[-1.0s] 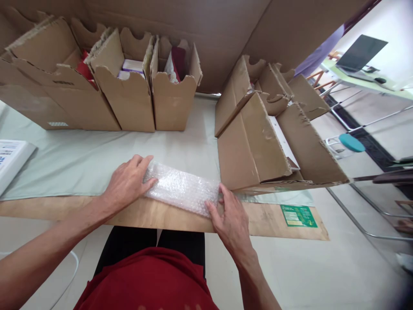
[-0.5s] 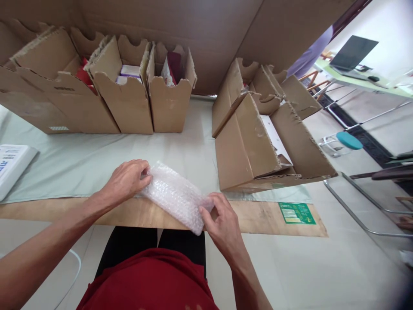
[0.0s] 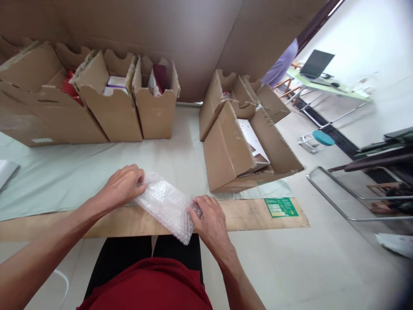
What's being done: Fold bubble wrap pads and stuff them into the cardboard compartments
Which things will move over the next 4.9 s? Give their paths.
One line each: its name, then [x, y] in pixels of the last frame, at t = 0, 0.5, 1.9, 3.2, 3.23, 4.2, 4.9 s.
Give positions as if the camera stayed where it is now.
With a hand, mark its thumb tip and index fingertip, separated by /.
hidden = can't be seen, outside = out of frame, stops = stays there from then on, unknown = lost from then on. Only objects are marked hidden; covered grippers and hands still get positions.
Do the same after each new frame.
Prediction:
bubble wrap sheet: [166, 205] [172, 189] [161, 195] [317, 149] [315, 150] [263, 168] [253, 171]
left hand: [140, 184]/[137, 187] [163, 181]/[170, 168] [154, 195]/[153, 184] [258, 152]/[255, 146] [256, 151]/[254, 147] [241, 160]/[248, 159] [246, 164]/[250, 156]
right hand: [193, 207]/[192, 206] [183, 205]/[186, 184] [170, 194]/[162, 193] [356, 152]/[351, 139] [355, 154]/[346, 140] [270, 167]/[283, 171] [274, 168]/[268, 175]

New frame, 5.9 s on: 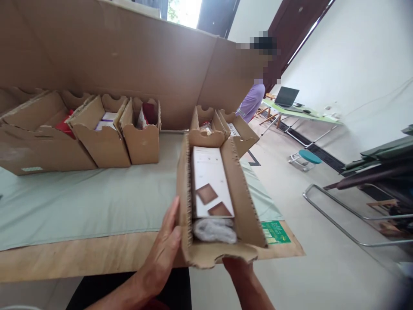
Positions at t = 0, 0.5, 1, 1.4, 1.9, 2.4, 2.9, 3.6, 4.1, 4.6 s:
bubble wrap sheet: [215, 231] [207, 231] [186, 164] hidden hidden hidden hidden hidden hidden hidden
cardboard compartment with white carton: [216, 200] [196, 201] [178, 155] [177, 146] [174, 127] stops
cardboard compartment with dark red pouch: [143, 131] [143, 131] [143, 131] [143, 131] [143, 131] [143, 131] [137, 135] [180, 189] [183, 184] [205, 166]
left hand: [178, 218]/[177, 195] [170, 224]/[169, 199] unknown

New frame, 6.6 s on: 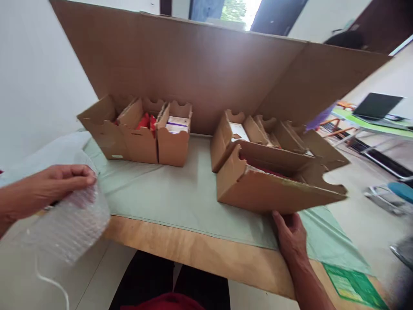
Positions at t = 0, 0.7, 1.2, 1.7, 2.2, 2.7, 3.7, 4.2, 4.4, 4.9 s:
cardboard compartment with dark red pouch: [271, 179] [279, 192] [310, 197] [308, 191] stops
bubble wrap sheet: [68, 220] [189, 202] [189, 202] [191, 202] [179, 197] [175, 197] [198, 226] [188, 208] [186, 206] [180, 209]
left hand: [97, 169]/[90, 178] [235, 211]/[232, 187] [275, 232]/[260, 192] [169, 204]/[177, 196] [164, 210]/[170, 200] [169, 211]/[174, 204] [161, 193]/[162, 193] [173, 204]/[179, 195] [178, 215]/[183, 200] [180, 216]/[186, 202]
right hand: [281, 216]/[287, 220] [284, 222]/[289, 221] [309, 226]/[317, 222] [246, 247]/[241, 235] [214, 233]/[213, 226] [214, 228]/[210, 229] [267, 222]/[263, 217] [218, 211]/[211, 205] [201, 203]/[198, 193] [201, 208]/[197, 202]

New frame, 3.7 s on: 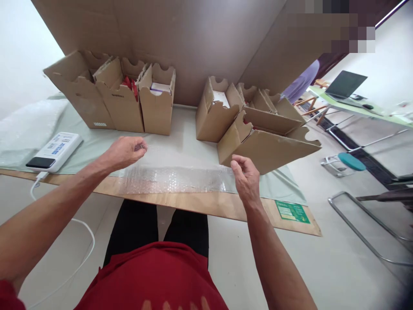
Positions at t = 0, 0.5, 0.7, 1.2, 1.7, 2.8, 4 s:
bubble wrap sheet: [177, 172] [169, 161] [169, 164] [163, 165] [164, 168] [162, 167] [175, 164]
left hand: [143, 150]/[145, 152] [156, 161]/[161, 154] [162, 171]/[166, 160] [164, 171]/[169, 161] [151, 167]/[147, 152] [145, 182]/[147, 168] [135, 157]/[132, 159]
right hand: [231, 161]/[230, 161] [195, 161]/[189, 158] [182, 161]/[180, 153] [182, 164]/[179, 160] [192, 165]/[195, 154] [204, 190]/[198, 186] [216, 173]/[219, 163]

